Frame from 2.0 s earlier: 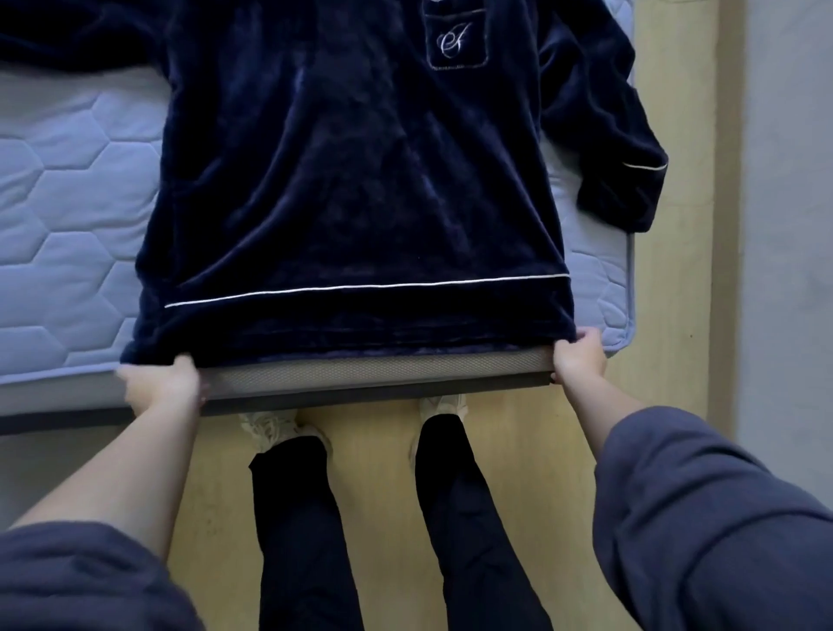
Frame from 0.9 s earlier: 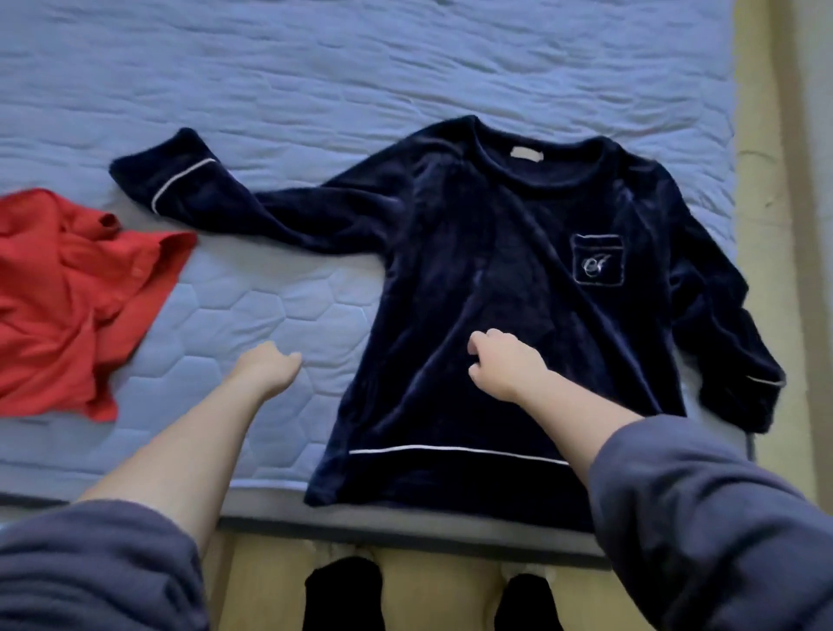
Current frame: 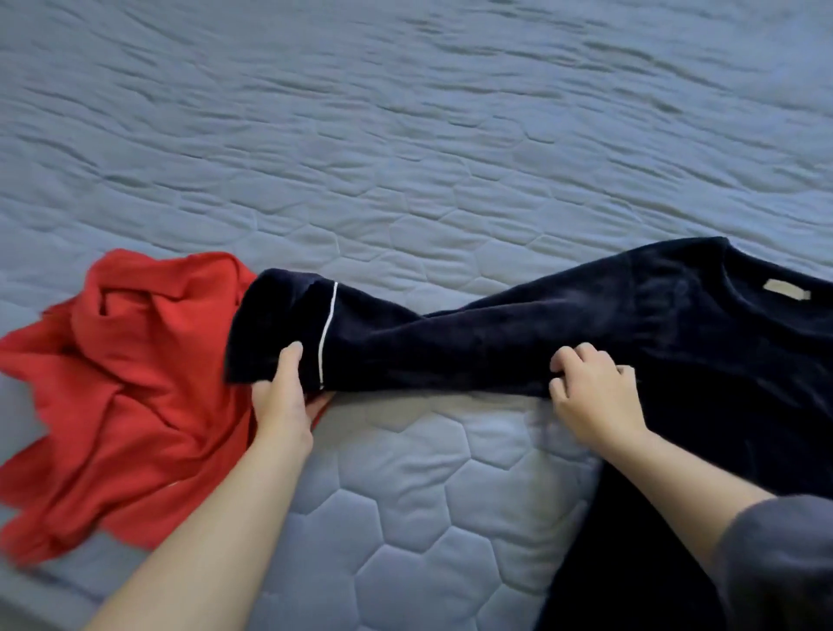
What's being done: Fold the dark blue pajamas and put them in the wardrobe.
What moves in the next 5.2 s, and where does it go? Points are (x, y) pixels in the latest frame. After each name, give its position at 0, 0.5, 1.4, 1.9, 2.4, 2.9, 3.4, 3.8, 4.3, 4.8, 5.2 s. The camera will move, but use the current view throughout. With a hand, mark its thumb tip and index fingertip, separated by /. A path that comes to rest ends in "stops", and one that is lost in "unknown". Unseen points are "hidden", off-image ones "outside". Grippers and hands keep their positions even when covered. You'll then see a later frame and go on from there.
dark blue velvet pajama top: (755, 481) (661, 310) (699, 407) (777, 417) outside outside (754, 512) (731, 480) (731, 477) (810, 545) (765, 528)
left hand: (304, 346)/(297, 347) (283, 345)/(246, 313) (239, 308)/(235, 323) (373, 230)/(363, 227) outside (641, 494)/(602, 457) (577, 428)/(557, 425) (576, 432)/(558, 435) (578, 429)/(557, 432) outside outside
right hand: (560, 375)/(556, 365) (469, 322)/(468, 317) (421, 337)/(441, 304) (513, 286)/(501, 295) outside outside (704, 358)/(697, 329) (665, 279)/(671, 245) (666, 290)/(679, 256) (744, 612)/(730, 542) outside

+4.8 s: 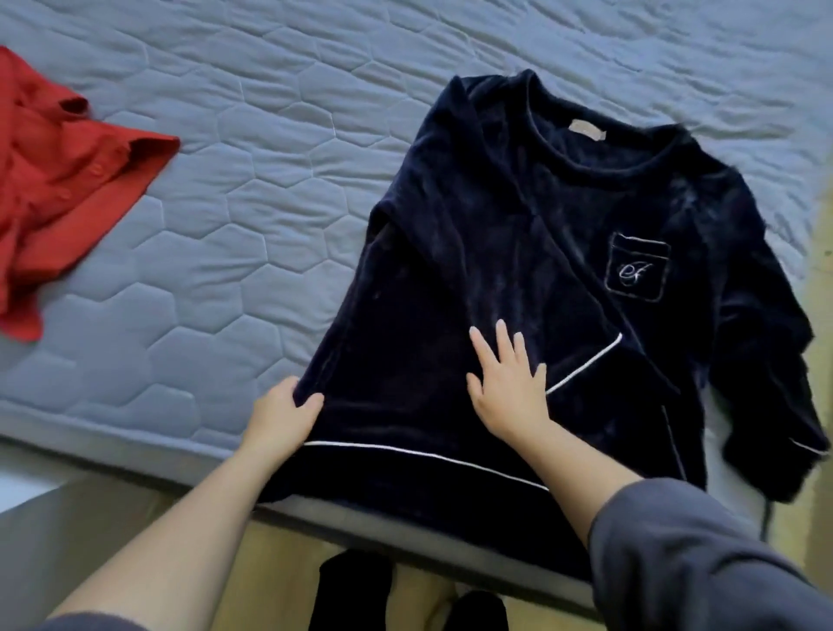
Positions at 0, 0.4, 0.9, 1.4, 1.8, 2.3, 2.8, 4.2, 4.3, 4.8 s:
dark blue velvet pajama top: (521, 319) (513, 324) (562, 343) (595, 349) (576, 324) (649, 249) (678, 214) (726, 288) (657, 301) (537, 321)
left hand: (318, 396)/(314, 401) (282, 444)/(265, 441) (535, 521)/(512, 526) (590, 554)/(594, 551) (760, 387)/(776, 385) (770, 215)/(765, 197) (756, 218)/(758, 191) outside outside (572, 372)/(530, 331)
right hand: (471, 372)/(476, 327) (639, 467)/(644, 425) (665, 570)/(664, 561) (752, 539)/(754, 523) (800, 383)/(805, 354) outside outside outside outside (758, 260)/(736, 249)

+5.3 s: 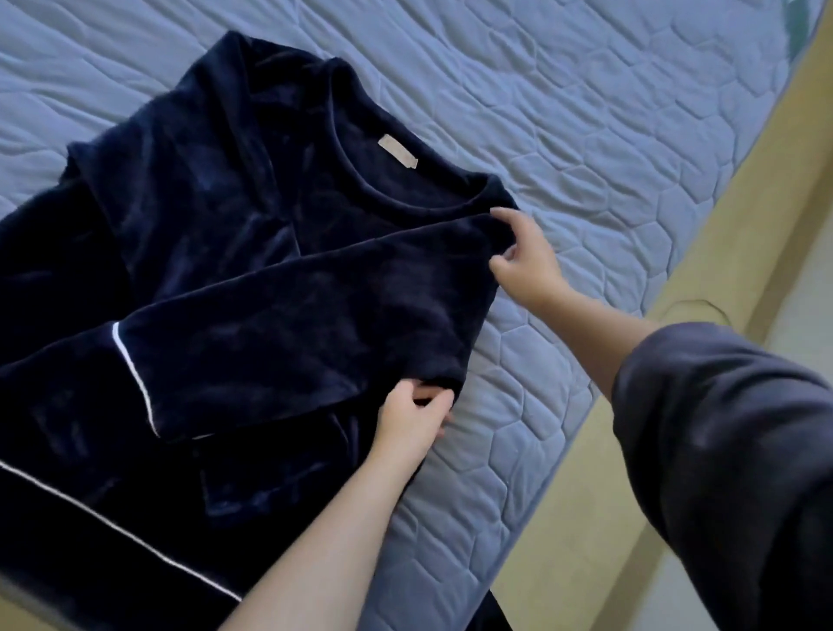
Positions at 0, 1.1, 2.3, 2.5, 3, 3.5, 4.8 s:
dark blue velvet pajama top: (260, 338) (278, 328) (200, 357) (145, 380) (91, 418) (102, 449) outside
left hand: (446, 394)/(444, 388) (166, 352)/(75, 329) (41, 491)/(31, 422) outside outside/(38, 540) outside outside
right hand: (501, 255)/(496, 209) (397, 338)/(407, 294) (322, 471)/(344, 416) (293, 589)/(320, 518) outside outside outside

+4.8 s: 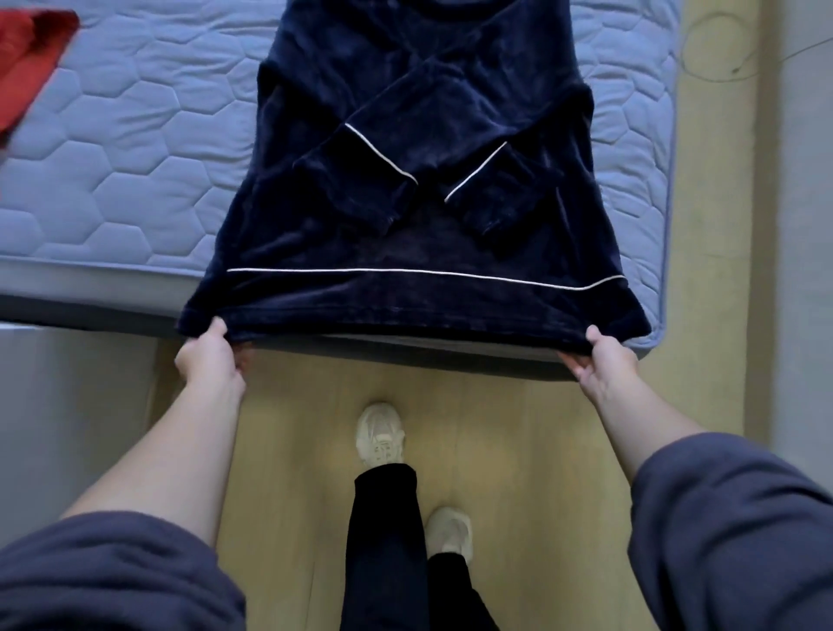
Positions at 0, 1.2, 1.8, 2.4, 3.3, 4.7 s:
dark blue velvet pajama top: (423, 143) (422, 72) (420, 108) (422, 111) (428, 148) (382, 158)
left hand: (226, 316)/(224, 317) outside (394, 146)/(386, 108) (398, 156)/(390, 132) (308, 176)/(301, 196) (399, 218)/(395, 238)
right hand: (580, 334)/(589, 332) (529, 42)/(550, 25) (463, 157)/(474, 125) (487, 149)/(494, 114) (520, 294)/(530, 310) (473, 161)/(504, 178)

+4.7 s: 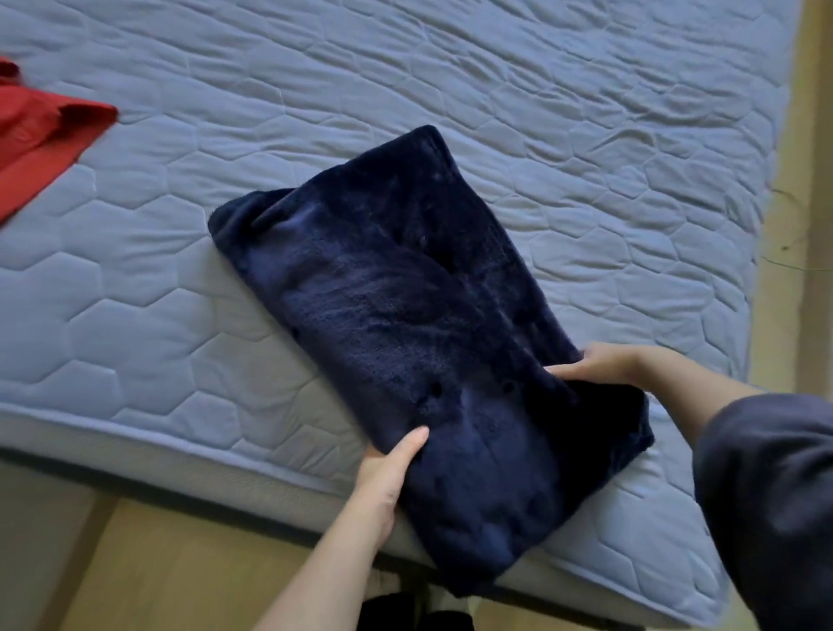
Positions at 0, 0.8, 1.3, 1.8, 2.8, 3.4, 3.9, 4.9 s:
dark blue velvet pajama top: (429, 351) (420, 424) (495, 188) outside (531, 329) (532, 324) (551, 312) (530, 314)
left hand: (436, 432)/(423, 432) (326, 296)/(329, 319) outside (541, 6)/outside (460, 236)/(452, 228) (477, 199)/(462, 198) (542, 322)/(534, 261) (447, 293)/(423, 298)
right hand: (534, 371)/(559, 372) (486, 302)/(471, 320) outside/(662, 30) outside (623, 329)/(627, 324) (596, 272)/(599, 232) (547, 322)/(566, 276) (600, 352)/(605, 348)

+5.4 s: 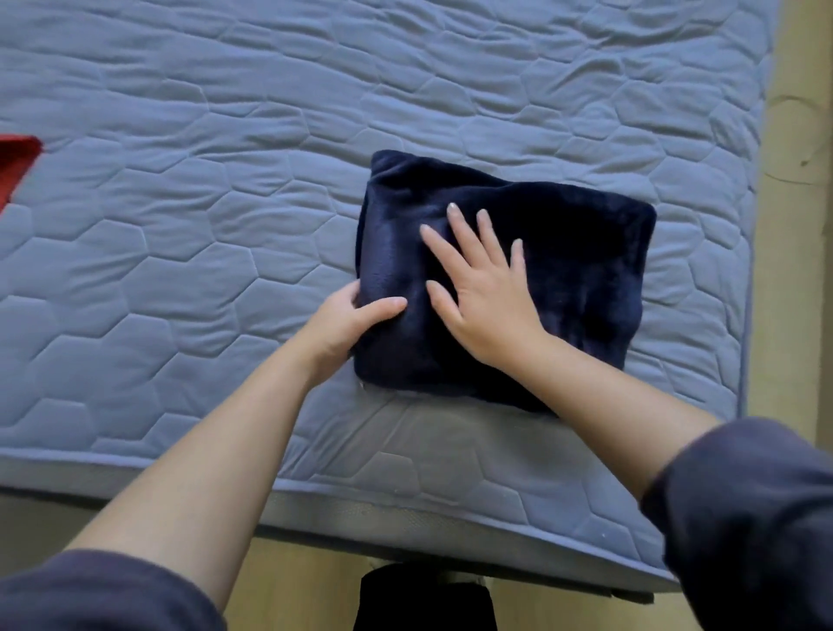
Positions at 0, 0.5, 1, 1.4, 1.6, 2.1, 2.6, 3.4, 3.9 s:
dark blue velvet pajama top: (501, 286) (484, 270) (495, 278) (496, 284) (488, 289) (525, 313) hidden hidden hidden
left hand: (404, 304)/(405, 289) (384, 316)/(385, 318) (361, 295)/(364, 317) (444, 213)/(446, 165) (410, 217)/(363, 206) (388, 301)/(384, 317) unknown
right hand: (430, 282)/(428, 226) (397, 242)/(401, 203) (427, 225)/(445, 185) (482, 228)/(499, 180) (531, 242)/(566, 201) (657, 311)/(612, 313) unknown

